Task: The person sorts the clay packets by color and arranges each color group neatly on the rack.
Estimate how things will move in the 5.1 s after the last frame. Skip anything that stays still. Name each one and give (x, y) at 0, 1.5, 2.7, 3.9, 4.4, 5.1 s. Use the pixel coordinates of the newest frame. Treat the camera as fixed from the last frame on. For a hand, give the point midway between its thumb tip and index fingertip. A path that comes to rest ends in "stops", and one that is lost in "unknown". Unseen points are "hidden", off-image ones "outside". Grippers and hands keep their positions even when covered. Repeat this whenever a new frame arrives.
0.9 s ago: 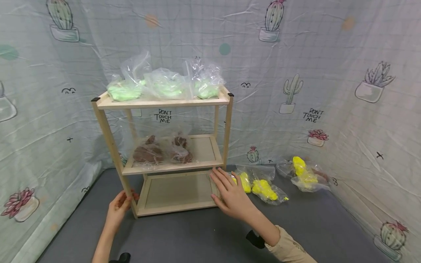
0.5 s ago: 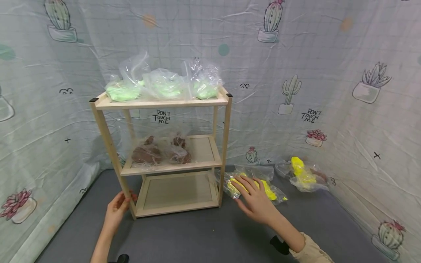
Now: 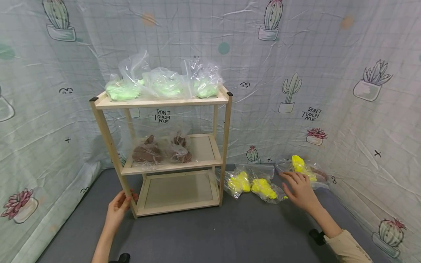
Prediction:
bag of brown clay: (319, 173) (311, 171) (309, 174) (309, 174) (306, 170) (296, 163)
right hand: (280, 179) (312, 170) (307, 183) (312, 179) (312, 170) (302, 170)

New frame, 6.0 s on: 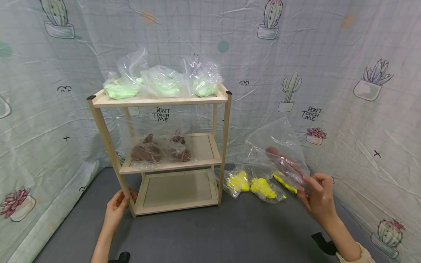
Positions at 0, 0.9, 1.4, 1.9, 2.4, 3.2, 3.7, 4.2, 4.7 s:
bag of brown clay: (284, 161) (241, 164) (216, 158) (205, 143) (200, 141) (202, 146) stops
right hand: (302, 183) (257, 190) (226, 183) (209, 166) (205, 157) (201, 156) (206, 160) (203, 157) (208, 165)

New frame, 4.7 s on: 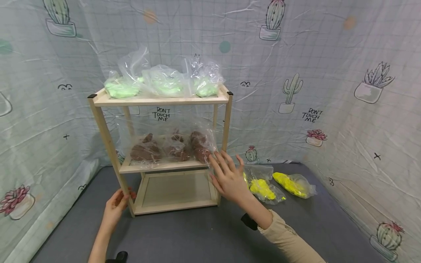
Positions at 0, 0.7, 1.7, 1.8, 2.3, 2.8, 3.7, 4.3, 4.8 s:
right hand: (208, 165) (235, 180) (283, 183) (286, 183) (294, 181) (291, 182) (290, 184) (295, 185) (291, 185)

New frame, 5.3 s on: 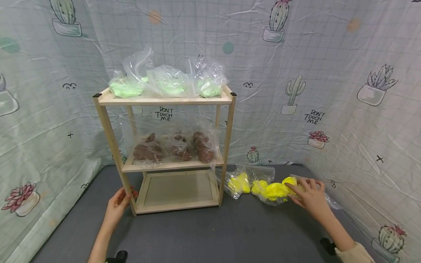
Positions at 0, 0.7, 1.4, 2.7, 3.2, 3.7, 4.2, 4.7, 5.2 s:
bag of elongated yellow clay: (282, 189) (262, 200) (228, 214) (180, 200) (184, 203) (183, 203) (179, 198) (172, 194) (172, 194)
right hand: (287, 191) (266, 202) (233, 215) (184, 196) (187, 200) (180, 218) (177, 209) (173, 203) (174, 206)

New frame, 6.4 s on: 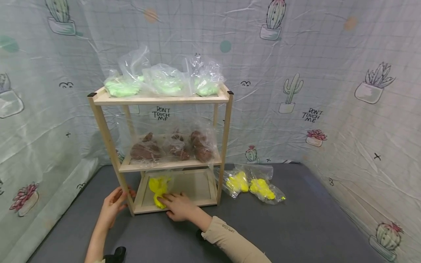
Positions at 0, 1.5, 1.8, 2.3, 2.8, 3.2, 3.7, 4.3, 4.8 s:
right hand: (159, 207) (230, 215) (250, 210) (265, 198) (262, 192) (258, 193) (259, 194) (261, 193) (266, 197)

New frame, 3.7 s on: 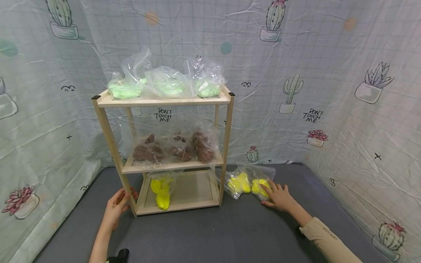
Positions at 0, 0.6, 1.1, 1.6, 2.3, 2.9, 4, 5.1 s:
bag of lumpy yellow clay: (262, 188) (262, 188) (266, 191) (268, 195) (267, 196) (260, 202) (232, 209) (195, 196)
right hand: (260, 194) (262, 194) (267, 198) (270, 200) (270, 202) (263, 214) (233, 227) (197, 202)

